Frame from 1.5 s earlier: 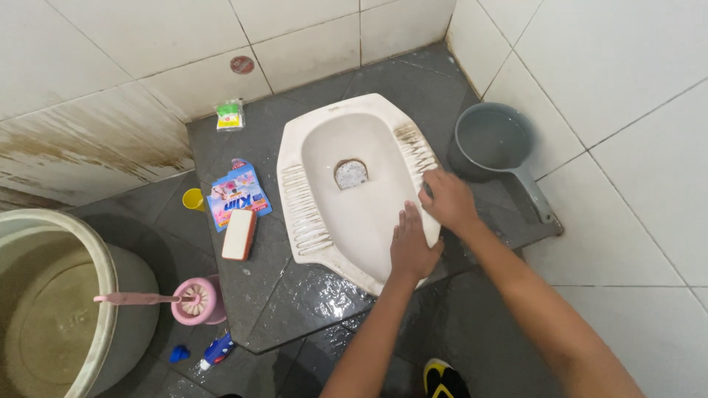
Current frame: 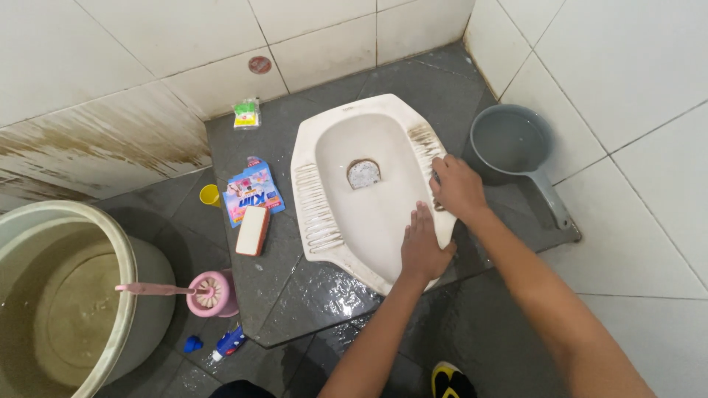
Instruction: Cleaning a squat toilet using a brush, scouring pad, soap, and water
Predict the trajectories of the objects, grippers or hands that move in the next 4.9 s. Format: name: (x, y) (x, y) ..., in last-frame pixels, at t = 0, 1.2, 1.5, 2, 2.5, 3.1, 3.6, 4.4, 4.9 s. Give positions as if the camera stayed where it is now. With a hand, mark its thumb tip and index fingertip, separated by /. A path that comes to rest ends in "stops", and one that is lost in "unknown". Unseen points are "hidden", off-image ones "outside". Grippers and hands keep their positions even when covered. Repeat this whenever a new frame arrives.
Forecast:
dark steel wool scouring pad: (438, 180) (441, 190) (439, 197) (440, 212) (447, 207) (442, 212) (444, 203) (441, 193) (443, 200)
right hand: (432, 178)/(436, 169) (434, 193)/(440, 186) (436, 200)/(442, 194) (432, 214)/(439, 204) (438, 209)/(450, 204) (432, 219)/(440, 207) (435, 207)/(441, 196) (434, 198)/(437, 185) (439, 206)/(441, 191)

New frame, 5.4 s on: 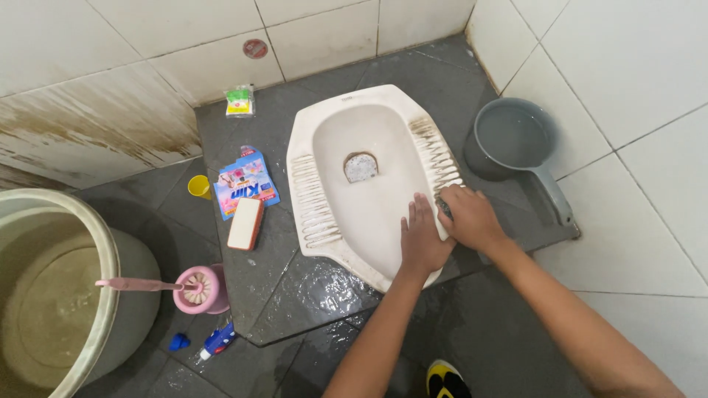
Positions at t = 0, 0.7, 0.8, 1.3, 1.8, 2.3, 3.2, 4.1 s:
dark steel wool scouring pad: (444, 206) (440, 199) (435, 177) (442, 185) (442, 200) (445, 207) (441, 180) (445, 184)
right hand: (438, 211)/(442, 200) (435, 203)/(438, 191) (429, 180)/(435, 171) (434, 184)/(442, 179) (436, 205)/(441, 194) (438, 211)/(444, 202) (435, 179)/(444, 175) (440, 191)/(440, 179)

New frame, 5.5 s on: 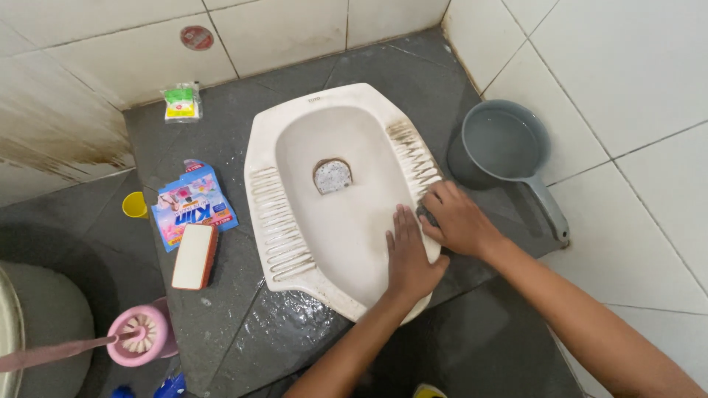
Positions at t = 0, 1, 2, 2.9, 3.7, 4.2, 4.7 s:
dark steel wool scouring pad: (428, 213) (427, 213) (386, 124) (419, 195) (447, 219) (348, 183) (220, 147)
left hand: (446, 259)/(408, 209) (444, 255)/(406, 208) (450, 240)/(401, 188) (449, 241)/(400, 188) (447, 246)/(406, 197) (273, 194)/(242, 158) (202, 155)/(173, 140)
right hand: (417, 218)/(427, 207) (424, 220)/(430, 208) (381, 128)/(388, 118) (413, 198)/(418, 187) (438, 227)/(451, 218) (333, 192)/(342, 176) (206, 151)/(213, 128)

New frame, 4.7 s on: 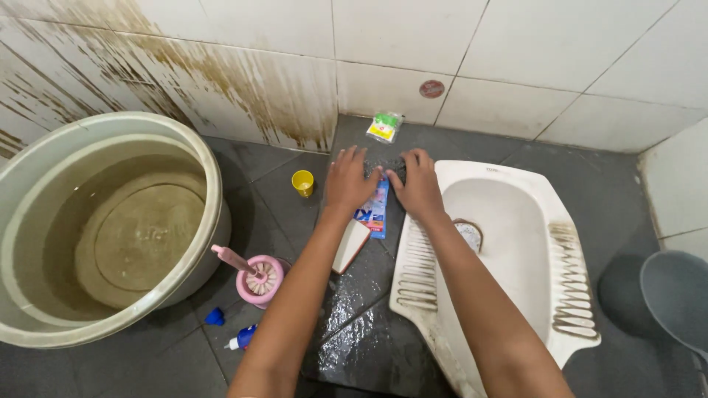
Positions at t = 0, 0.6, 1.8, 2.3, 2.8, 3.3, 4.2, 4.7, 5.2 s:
small green and yellow sachet: (384, 126) (384, 128) (407, 162) (524, 275) (590, 313) (605, 313) (611, 313) (609, 302) (616, 265)
left hand: (379, 172)/(365, 151) (385, 130)/(363, 123) (405, 166)/(401, 154) (519, 270)/(512, 268) (569, 309)/(567, 313) (599, 287)/(600, 283) (581, 290)/(588, 289) (573, 281)/(582, 273) (576, 253)/(584, 248)
right hand: (388, 171)/(401, 156) (390, 179)/(410, 152) (414, 178)/(422, 159) (534, 303)/(523, 290) (593, 317)/(590, 312) (600, 313)/(604, 306) (602, 321)/(619, 309) (614, 303)/(621, 301) (620, 265)/(630, 261)

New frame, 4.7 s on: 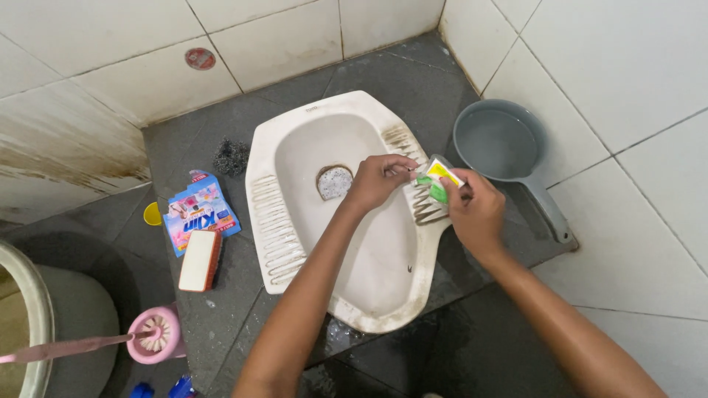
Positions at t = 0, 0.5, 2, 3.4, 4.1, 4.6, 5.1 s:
small green and yellow sachet: (439, 180) (429, 145) (432, 188) (400, 122) (372, 131) (274, 226) (280, 262)
left hand: (413, 177)/(417, 166) (405, 151)/(409, 143) (409, 189)/(414, 185) (379, 132)/(385, 129) (346, 138)/(352, 134) (256, 241)/(258, 232) (263, 277)/(264, 270)
right hand: (445, 178)/(451, 173) (431, 143)/(438, 135) (440, 187)/(442, 183) (408, 119)/(412, 116) (381, 133)/(383, 125) (283, 220)/(285, 207) (293, 256)/(291, 249)

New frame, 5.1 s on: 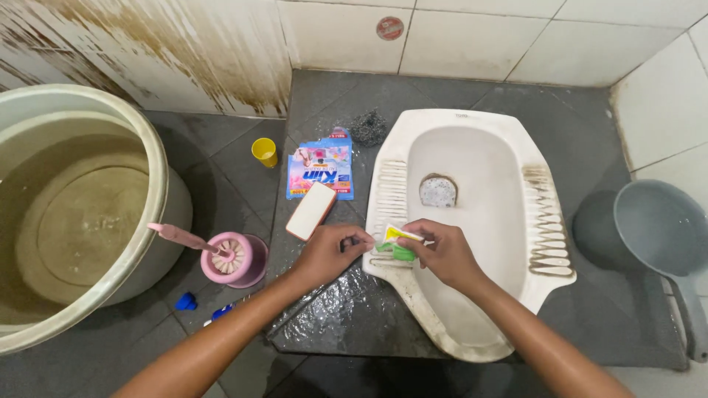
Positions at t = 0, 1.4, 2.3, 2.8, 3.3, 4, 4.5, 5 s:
dark steel wool scouring pad: (368, 128) (368, 128) (368, 128) (368, 128) (366, 134) (530, 217) (567, 268) (540, 212)
small green and yellow sachet: (398, 243) (401, 187) (390, 104) (374, 101) stops
left hand: (368, 249)/(373, 243) (374, 190)/(379, 184) (341, 116)/(344, 116) (340, 133)/(340, 130) (351, 135)/(348, 124) (509, 244)/(522, 211) (553, 320)/(524, 245) (559, 321)/(526, 240)
right hand: (401, 242)/(400, 235) (404, 181)/(408, 180) (403, 110)/(403, 109) (392, 107)/(414, 92) (377, 122)/(380, 121) (533, 214)/(537, 209) (560, 282)/(571, 256) (528, 216)/(544, 208)

